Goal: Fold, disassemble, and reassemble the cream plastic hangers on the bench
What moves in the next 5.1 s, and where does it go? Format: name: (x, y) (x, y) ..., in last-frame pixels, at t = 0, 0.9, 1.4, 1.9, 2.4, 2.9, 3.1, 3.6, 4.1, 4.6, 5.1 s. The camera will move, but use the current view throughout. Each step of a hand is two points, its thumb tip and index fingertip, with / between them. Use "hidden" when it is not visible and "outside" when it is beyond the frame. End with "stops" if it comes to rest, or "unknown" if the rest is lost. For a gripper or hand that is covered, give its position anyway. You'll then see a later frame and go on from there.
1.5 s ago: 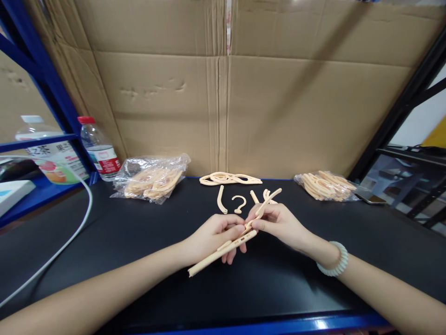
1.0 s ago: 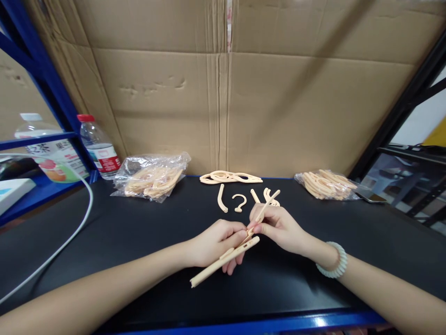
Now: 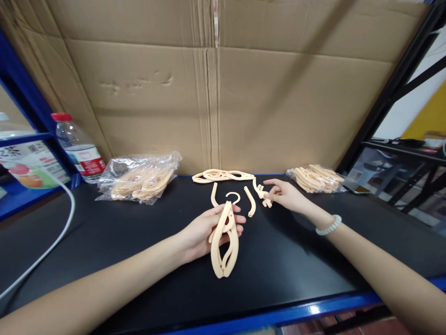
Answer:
cream folding hanger: (225, 240) (229, 227) (223, 222) (222, 220) (220, 218) (221, 221) (221, 221) (222, 220) (230, 222) (234, 233) (236, 224)
curved cream hanger arm: hidden hidden (247, 227) (254, 212) (268, 192) (246, 197) stops
left hand: (233, 214)/(238, 211) (239, 210)/(240, 215) (228, 204)/(232, 213) (225, 201)/(227, 214) (223, 201)/(226, 216) (225, 202)/(227, 216) (225, 202)/(226, 216) (226, 201)/(232, 215) (236, 212)/(239, 220) (239, 224)/(238, 217) (239, 229)/(237, 210)
right hand: (265, 195)/(263, 184) (232, 250)/(236, 248) (241, 231)/(240, 233) (248, 226)/(247, 236) (259, 201)/(252, 201) (247, 212)/(242, 217) (248, 212)/(242, 215) (244, 227)/(231, 218) (235, 254)/(234, 240) (238, 236)/(245, 237) (239, 231)/(243, 234)

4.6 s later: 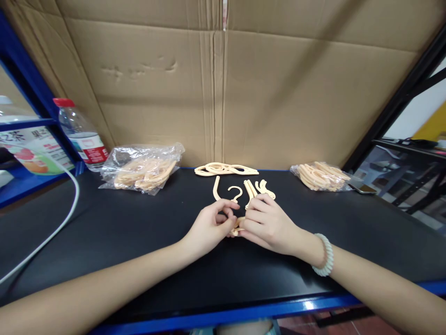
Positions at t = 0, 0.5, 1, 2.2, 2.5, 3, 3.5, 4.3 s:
cream folding hanger: (235, 226) (237, 217) (233, 202) (223, 210) (221, 220) (221, 232) (221, 234) (217, 227)
short cream hanger end piece: hidden hidden hidden (262, 217) (262, 230) (264, 240) (262, 241) (260, 189)
cream hanger hook: hidden hidden hidden (225, 247) (219, 239) (219, 250) (222, 251) (228, 221)
left hand: (241, 218)/(239, 210) (240, 222)/(239, 203) (236, 212)/(232, 196) (226, 206)/(233, 200) (231, 212)/(234, 207) (221, 220)/(228, 222) (222, 217)/(229, 221) (227, 195)/(225, 203)
right hand: (239, 230)/(246, 231) (240, 225)/(244, 228) (240, 227)/(242, 226) (249, 201)/(245, 196) (244, 210)/(238, 218) (237, 216)/(241, 231) (237, 216)/(242, 232) (270, 189)/(256, 191)

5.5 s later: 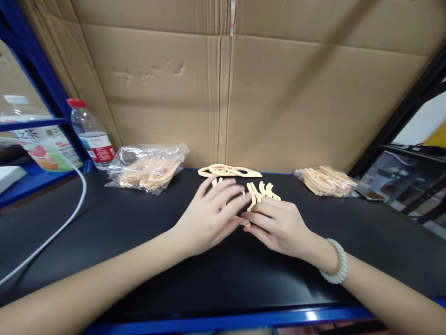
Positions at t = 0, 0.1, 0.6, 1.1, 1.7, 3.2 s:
cream folding hanger: (233, 216) (224, 209) (219, 217) (217, 209) (212, 194) (217, 190)
cream hanger hook: hidden hidden (248, 203) (247, 204) (251, 204) (235, 190)
left hand: (239, 215)/(249, 196) (244, 223)/(250, 212) (233, 228)/(232, 234) (233, 229)/(234, 237) (211, 204)/(218, 209) (222, 206)/(223, 205)
right hand: (248, 226)/(246, 222) (249, 223)/(248, 219) (244, 230)/(251, 231) (244, 234)/(249, 239) (252, 207)/(241, 202) (267, 206)/(258, 189)

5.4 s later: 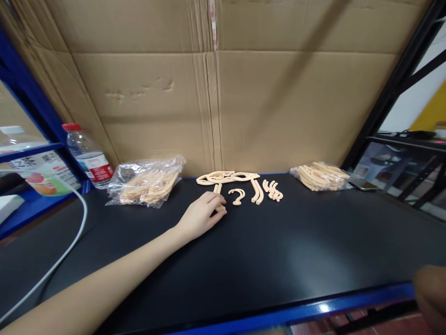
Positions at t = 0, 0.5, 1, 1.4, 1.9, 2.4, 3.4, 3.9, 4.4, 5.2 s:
cream folding hanger: (238, 177) (238, 177) (238, 177) (238, 176) (239, 176) (237, 170) (233, 209) (232, 210) (243, 214) (228, 240)
short cream hanger end piece: hidden hidden hidden hidden hidden hidden hidden (258, 174) (271, 188) (260, 198)
left hand: (225, 210)/(228, 206) (225, 211)/(227, 207) (223, 210)/(228, 205) (221, 209)/(228, 207) (220, 210)/(227, 208) (217, 207)/(225, 196) (222, 207)/(227, 204) (215, 206)/(219, 200) (238, 222)/(246, 220) (243, 221)/(246, 221)

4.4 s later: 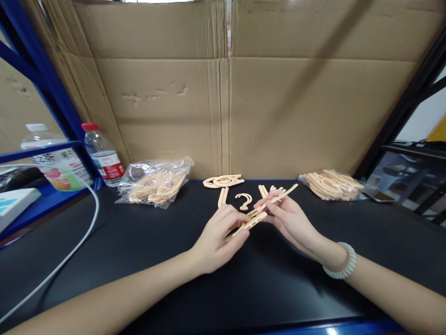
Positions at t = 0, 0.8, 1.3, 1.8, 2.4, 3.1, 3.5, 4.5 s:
cream folding hanger: (251, 220) (234, 247) (230, 253) (231, 256) (228, 236) (231, 234) (230, 233) (235, 221)
short cream hanger end piece: (282, 195) (270, 205) (268, 207) (278, 220) (284, 184) (284, 195) stops
left hand: (246, 229)/(254, 226) (251, 227)/(253, 228) (251, 229)/(250, 244) (257, 231)/(252, 250) (243, 214)/(247, 211) (238, 213)/(245, 205) (234, 207)/(243, 204) (243, 209)/(241, 219)
right hand: (267, 200)/(270, 201) (254, 219)/(249, 213) (252, 226)/(252, 228) (258, 222)/(255, 233) (285, 189)/(284, 187) (282, 192)/(277, 187) (242, 263)/(237, 257) (252, 234)/(254, 240)

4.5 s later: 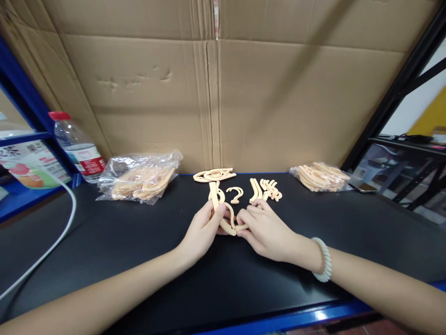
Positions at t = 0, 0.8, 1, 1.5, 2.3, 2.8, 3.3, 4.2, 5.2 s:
cream folding hanger: (224, 216) (220, 215) (220, 215) (221, 214) (221, 214) (223, 213) (222, 208) (220, 213) (219, 234)
curved cream hanger arm: (251, 218) (265, 198) (267, 190) (250, 186) stops
left hand: (231, 204)/(230, 213) (225, 201)/(225, 211) (227, 201)/(226, 211) (225, 201)/(228, 211) (224, 201)/(228, 210) (232, 204)/(231, 208) (229, 204)/(230, 205) (225, 205)/(228, 200) (223, 221)/(230, 224)
right hand: (241, 228)/(243, 233) (250, 211)/(250, 218) (261, 194)/(257, 195) (250, 197)/(247, 201) (250, 201)/(248, 201) (234, 239)/(231, 234) (239, 220)/(234, 213) (248, 197)/(253, 197) (236, 218)/(239, 232)

